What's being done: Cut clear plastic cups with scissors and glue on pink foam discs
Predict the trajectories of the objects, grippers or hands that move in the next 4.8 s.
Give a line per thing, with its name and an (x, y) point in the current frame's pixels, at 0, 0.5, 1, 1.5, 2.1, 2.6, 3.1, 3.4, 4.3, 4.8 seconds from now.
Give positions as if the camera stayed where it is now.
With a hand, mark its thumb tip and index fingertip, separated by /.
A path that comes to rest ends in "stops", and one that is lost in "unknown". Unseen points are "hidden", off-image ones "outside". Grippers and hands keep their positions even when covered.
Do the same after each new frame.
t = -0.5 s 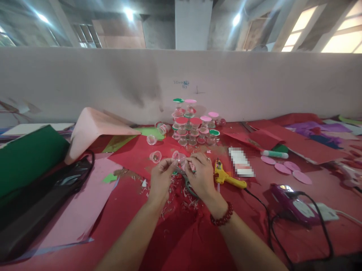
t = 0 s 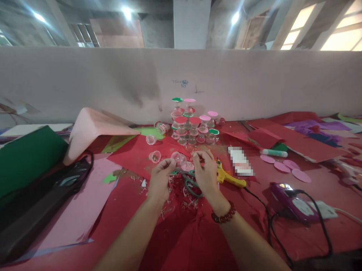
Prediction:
yellow hot glue gun: (224, 176) (224, 176) (224, 176) (224, 176) (224, 176) (224, 176) (224, 176) (224, 176) (223, 173) (223, 165)
left hand: (177, 161)/(177, 164) (177, 160)/(177, 162) (179, 162)/(180, 164) (177, 160)/(174, 163) (173, 161)/(174, 160) (172, 159)/(170, 161) (177, 157)/(176, 151) (177, 162)/(175, 153) (186, 163)/(182, 153) (180, 160)/(178, 155)
right hand: (196, 155)/(192, 158) (189, 161)/(185, 162) (186, 159)/(184, 162) (197, 156)/(194, 161) (196, 155)/(193, 154) (199, 152)/(192, 155) (185, 164)/(178, 164) (201, 176)/(192, 170) (238, 186)/(231, 178) (229, 173)/(225, 166)

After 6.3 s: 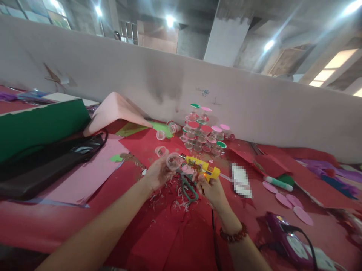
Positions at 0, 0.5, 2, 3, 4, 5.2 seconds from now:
left hand: (171, 153)/(177, 157) (172, 157)/(175, 153) (172, 158)/(176, 153) (169, 156)/(172, 152) unknown

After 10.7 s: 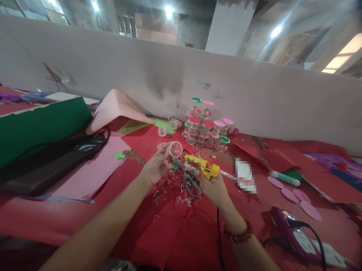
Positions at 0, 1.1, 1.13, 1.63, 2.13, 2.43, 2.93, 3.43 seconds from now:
clear plastic cup: (175, 150) (177, 151) (177, 151) (178, 153) (180, 155) (182, 158) (182, 159) (181, 161)
left hand: (170, 150)/(169, 143) (172, 151)/(172, 146) (172, 151)/(172, 146) (174, 153)/(174, 148) (175, 154)/(178, 150) (177, 155)/(180, 152) (178, 156)/(181, 154) (179, 156)/(182, 155)

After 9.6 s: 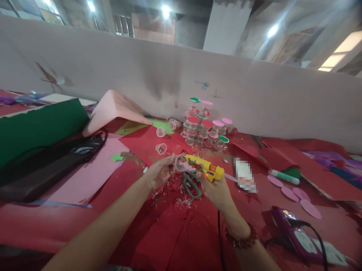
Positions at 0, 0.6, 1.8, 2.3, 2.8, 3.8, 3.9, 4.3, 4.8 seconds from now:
yellow hot glue gun: hidden (206, 167) (223, 177) (226, 186) stops
pink foam disc: (290, 194) (290, 194) (290, 194) (293, 190) (302, 166) (191, 155) (188, 156) (184, 157) (182, 158)

